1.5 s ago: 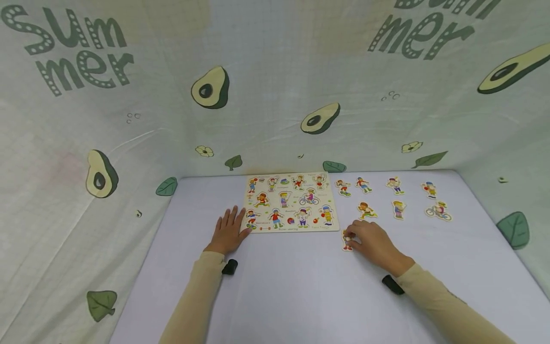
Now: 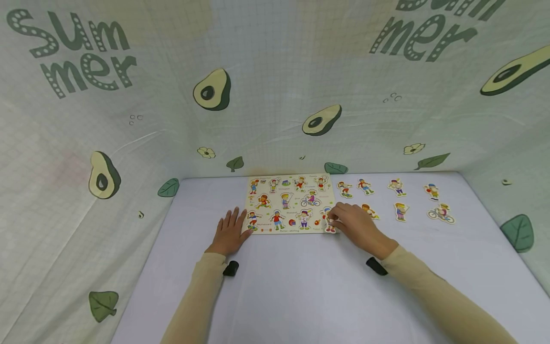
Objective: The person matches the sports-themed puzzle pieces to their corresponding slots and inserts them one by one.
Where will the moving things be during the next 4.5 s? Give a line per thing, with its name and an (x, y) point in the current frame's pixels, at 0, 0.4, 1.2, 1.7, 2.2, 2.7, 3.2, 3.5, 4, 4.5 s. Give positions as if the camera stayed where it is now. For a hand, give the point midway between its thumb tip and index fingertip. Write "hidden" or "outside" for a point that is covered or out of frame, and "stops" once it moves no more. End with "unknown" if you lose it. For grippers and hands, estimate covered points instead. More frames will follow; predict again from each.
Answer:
child athlete puzzle piece with red shoes: (331, 225) (315, 215) (286, 200) (273, 192) (267, 189) (261, 188) (255, 187) stops
right hand: (334, 225) (318, 215) (287, 197) (273, 192) (267, 188) (260, 187) (256, 187) stops

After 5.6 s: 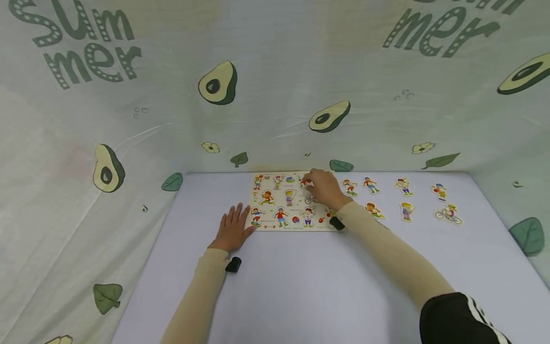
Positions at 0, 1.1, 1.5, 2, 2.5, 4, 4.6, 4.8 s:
running child puzzle piece: (374, 210) (374, 210) (374, 210) (374, 212) (374, 212) (360, 206) (333, 201) (322, 198)
right hand: (306, 186) (368, 205) (378, 211) (381, 215) (379, 214) (366, 208) (337, 202) (325, 200)

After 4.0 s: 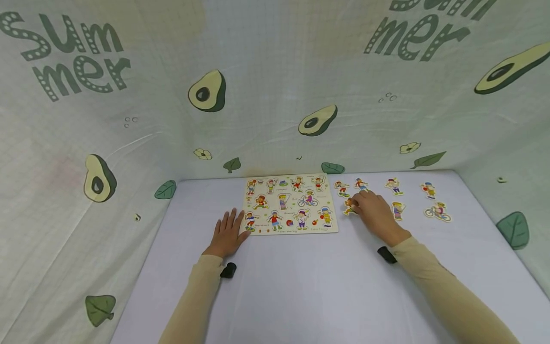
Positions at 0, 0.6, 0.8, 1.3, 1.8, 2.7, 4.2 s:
running child puzzle piece: (352, 206) (324, 202) (313, 200) (287, 199) (267, 200) (261, 201) (261, 202)
right hand: (357, 208) (328, 203) (317, 202) (289, 201) (270, 200) (260, 202) (291, 202)

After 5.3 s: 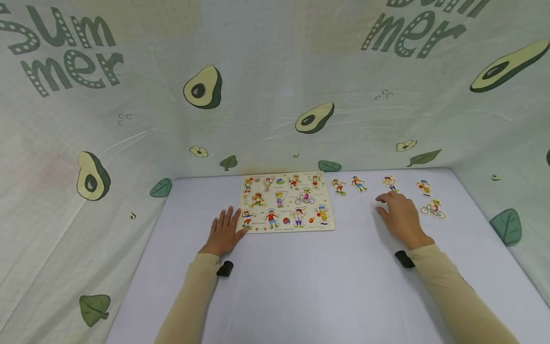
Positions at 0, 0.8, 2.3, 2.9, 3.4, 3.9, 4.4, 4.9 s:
blond child in purple puzzle piece: hidden (395, 207) (336, 200) (300, 198) (284, 197) (280, 198) stops
right hand: (383, 207) (401, 209) (341, 200) (304, 196) (286, 195) (281, 197) (280, 198) (287, 196)

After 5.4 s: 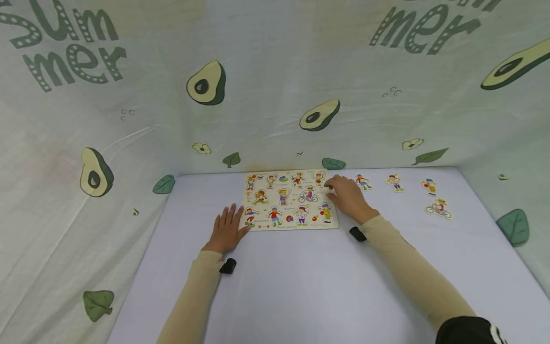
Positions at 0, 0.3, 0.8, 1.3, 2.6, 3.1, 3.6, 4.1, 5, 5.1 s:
cyclist puzzle piece: (438, 208) (438, 208) (438, 208) hidden (438, 207) (417, 205) (375, 200) (343, 196) (311, 195) (309, 195)
right hand: (329, 192) (356, 193) (399, 198) (434, 204) (448, 211) (426, 206) (381, 200) (347, 197) (313, 195) (312, 195)

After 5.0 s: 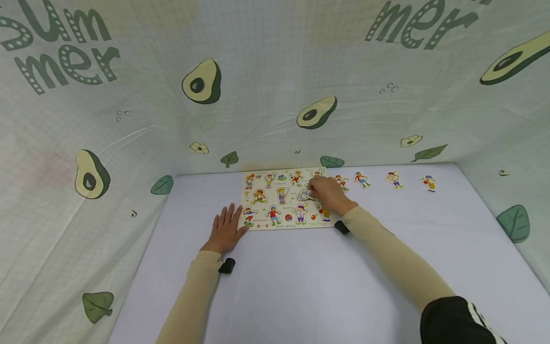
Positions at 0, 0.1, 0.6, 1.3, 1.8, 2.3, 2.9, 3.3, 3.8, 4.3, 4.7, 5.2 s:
skateboarding child puzzle piece: (341, 182) (341, 182) (341, 182) (341, 182) (341, 182) (341, 182) (341, 182) (340, 183) (340, 183) (339, 183) (335, 185) (308, 193)
right hand: (312, 193) (310, 193) (308, 194) (306, 194) (307, 195) (319, 191) (349, 183) (349, 184) (345, 181) (346, 180) (341, 182) (312, 191)

